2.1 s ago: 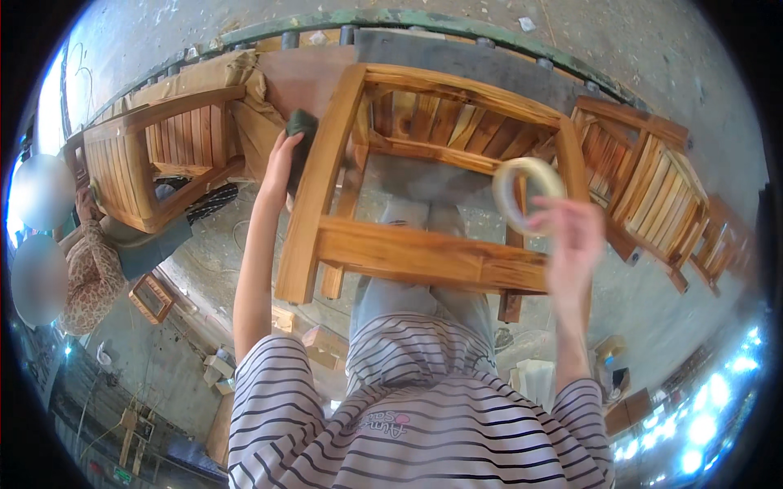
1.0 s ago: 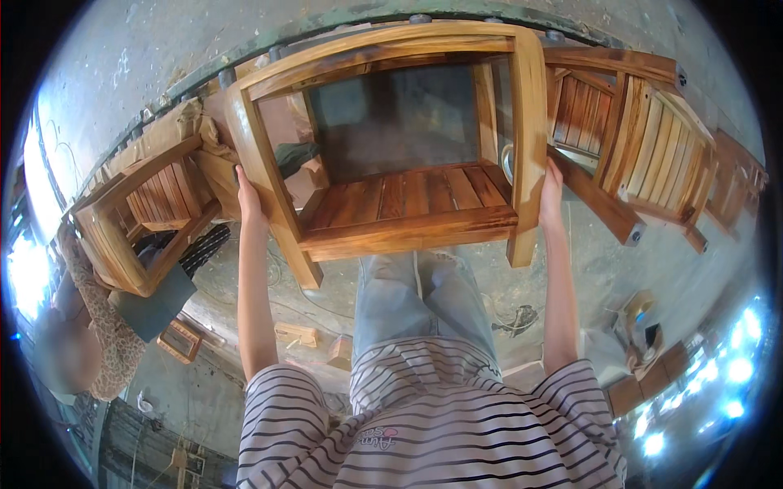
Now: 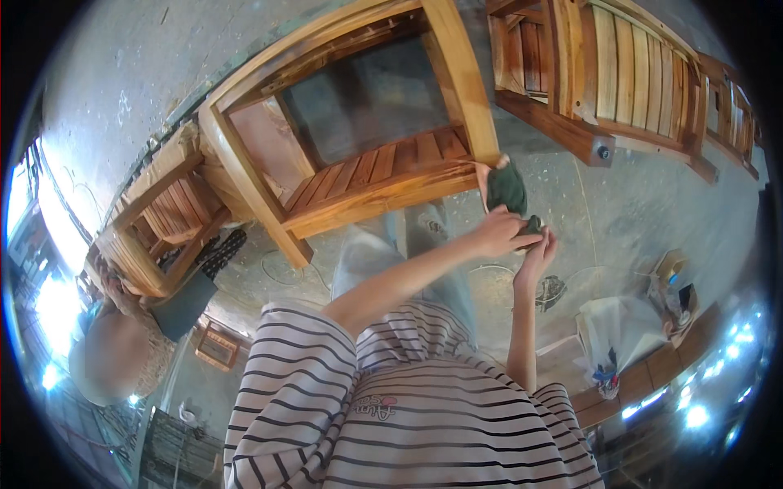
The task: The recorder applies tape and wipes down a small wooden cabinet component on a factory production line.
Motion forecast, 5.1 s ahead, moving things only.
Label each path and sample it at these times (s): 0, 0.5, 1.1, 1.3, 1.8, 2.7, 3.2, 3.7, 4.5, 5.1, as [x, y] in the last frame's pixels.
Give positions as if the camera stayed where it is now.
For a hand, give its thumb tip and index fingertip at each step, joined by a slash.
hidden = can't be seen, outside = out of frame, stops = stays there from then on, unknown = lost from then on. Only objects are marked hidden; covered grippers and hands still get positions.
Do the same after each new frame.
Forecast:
roll of masking tape: [483, 130] [453, 135] [202, 165] [233, 211] [299, 293] [287, 222] [554, 216] [714, 207] [478, 210] [415, 255]
dark green cloth: [508, 196] [458, 174] [275, 142] [267, 98] [340, 295] [334, 198] [530, 202] [687, 154] [633, 67] [633, 67]
left hand: [537, 233]/[519, 231] [391, 172]/[402, 161] [168, 227]/[187, 200] [169, 192]/[177, 167] [275, 321]/[280, 299] [251, 331]/[251, 304] [299, 252]/[291, 230] [302, 234]/[303, 229] [325, 226]/[307, 224] [330, 228]/[315, 228]
right hand: [547, 231]/[544, 227] [426, 164]/[429, 145] [219, 166]/[212, 168] [203, 148]/[189, 139] [302, 303]/[300, 296] [289, 242]/[286, 242] [529, 216]/[539, 209] [704, 190]/[716, 214] [499, 213]/[498, 200] [421, 257]/[423, 244]

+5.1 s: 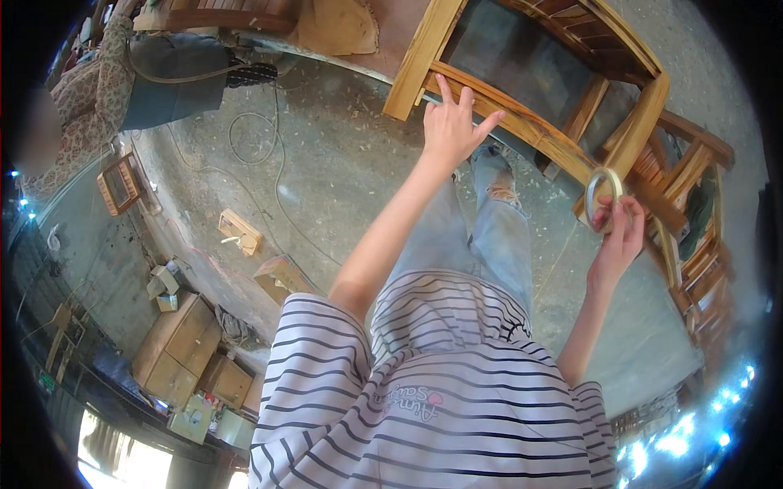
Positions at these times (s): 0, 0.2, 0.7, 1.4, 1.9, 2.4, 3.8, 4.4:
roll of masking tape: [603, 199] [609, 196] [644, 214] [645, 210] [643, 208] [649, 211] [650, 150] [650, 214]
small piece of masking tape: [429, 98] [454, 108] [452, 98] [448, 85] [446, 86] [453, 88] stops
left hand: [502, 115]/[465, 101] [474, 100]/[465, 98] [437, 91]/[432, 89] [437, 88]/[422, 84] [421, 86]/[409, 102] [427, 211]/[420, 227] [639, 50]/[632, 47] [633, 53]/[610, 29]
right hand: [620, 204]/[620, 197] [626, 202]/[625, 195] [656, 219]/[654, 213] [655, 213]/[654, 208] [646, 219]/[646, 209] [648, 224]/[651, 207] [651, 153]/[647, 151] [650, 221]/[649, 218]

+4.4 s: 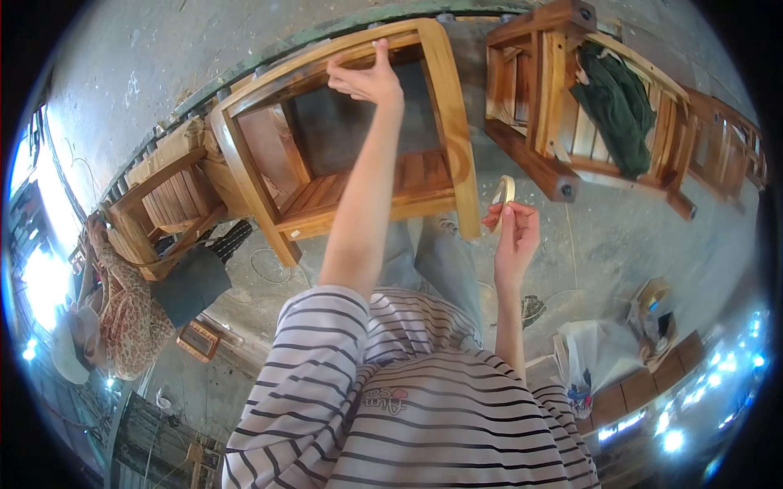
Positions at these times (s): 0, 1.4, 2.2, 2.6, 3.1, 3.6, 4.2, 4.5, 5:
small wooden table with slatted shelf: [355, 141] [355, 141] [338, 134] [302, 166] [294, 181] [322, 179] [314, 186] stops
roll of masking tape: [504, 202] [302, 244] [272, 209] [260, 194] [323, 177] [405, 148] [543, 211] [533, 220] [504, 232]
small piece of masking tape: hidden hidden [228, 269] [234, 260] [212, 253] [155, 148] [293, 155] [399, 172] [398, 163]
left hand: [382, 42]/[341, 57] [301, 246]/[296, 244] [236, 270]/[239, 266] [241, 264]/[245, 255] [219, 272]/[226, 245] [209, 122]/[172, 111] [496, 316]/[523, 300] [401, 171]/[392, 161] [461, 84]/[411, 12]
right hand: [507, 210]/[505, 206] [305, 249]/[310, 251] [254, 172]/[279, 147] [242, 184]/[265, 164] [349, 130]/[333, 129] [459, 98]/[424, 107] [564, 209]/[562, 193] [549, 223]/[547, 206] [518, 237]/[517, 217]

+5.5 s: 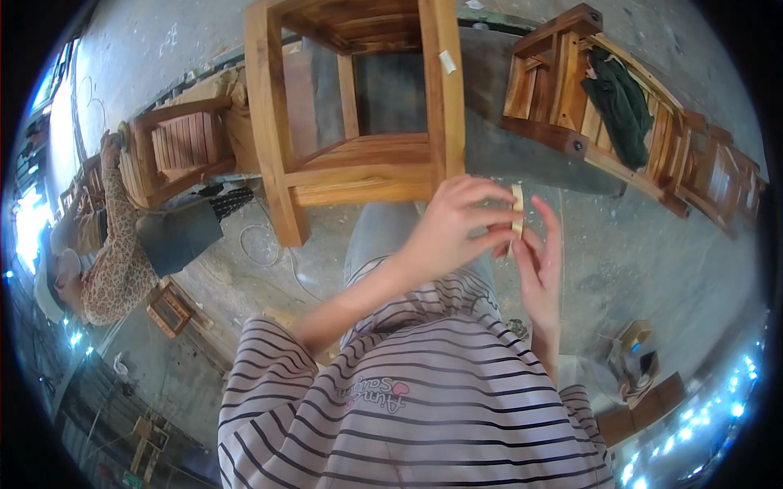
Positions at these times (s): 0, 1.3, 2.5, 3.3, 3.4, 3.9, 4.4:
small wooden table with slatted shelf: [361, 110] [361, 110] [361, 110] [361, 110] [361, 110] [345, 86] [340, 82]
roll of masking tape: [515, 218] [370, 276] [239, 229] [285, 118] [310, 69] hidden hidden
small piece of masking tape: hidden [281, 192] hidden [283, 176] stops
small piece of masking tape: hidden hidden hidden [172, 154] [216, 145] [231, 129] [257, 34]
left hand: [506, 240]/[515, 216] [286, 188]/[283, 184] [247, 254]/[245, 236] [170, 167]/[177, 150] [213, 157]/[217, 141] [225, 148]/[236, 129] [255, 39]/[243, 26]
right hand: [515, 239]/[532, 196] [369, 297]/[369, 290] [255, 251]/[242, 202] [278, 126]/[289, 115] [287, 72]/[311, 60] [284, 48]/[306, 61] [262, 53]/[284, 65]

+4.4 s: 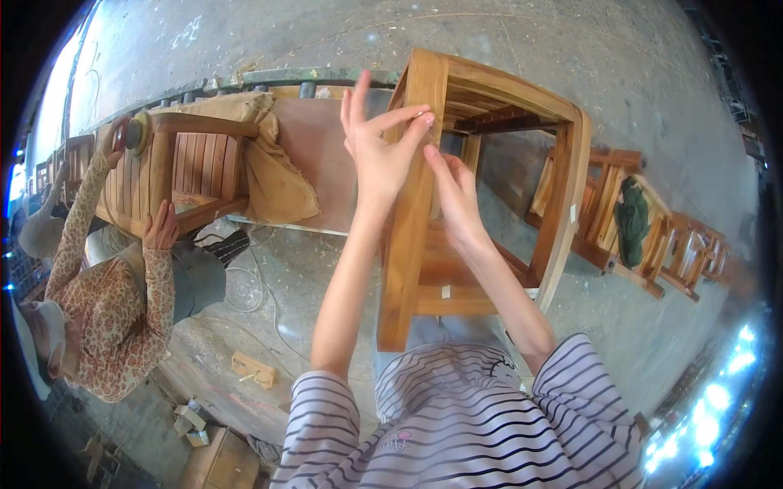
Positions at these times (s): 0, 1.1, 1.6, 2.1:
small wooden table with slatted shelf: [480, 202] [460, 191] [469, 179] [471, 187]
roll of masking tape: hidden [518, 197] [538, 199] [567, 204]
left hand: [425, 123]/[410, 97] [359, 170]/[348, 166] [327, 147]/[325, 159] [375, 140]/[358, 134]
right hand: [429, 146]/[424, 157] [568, 167]/[537, 170] [573, 181]/[553, 186] [567, 207]/[566, 201]

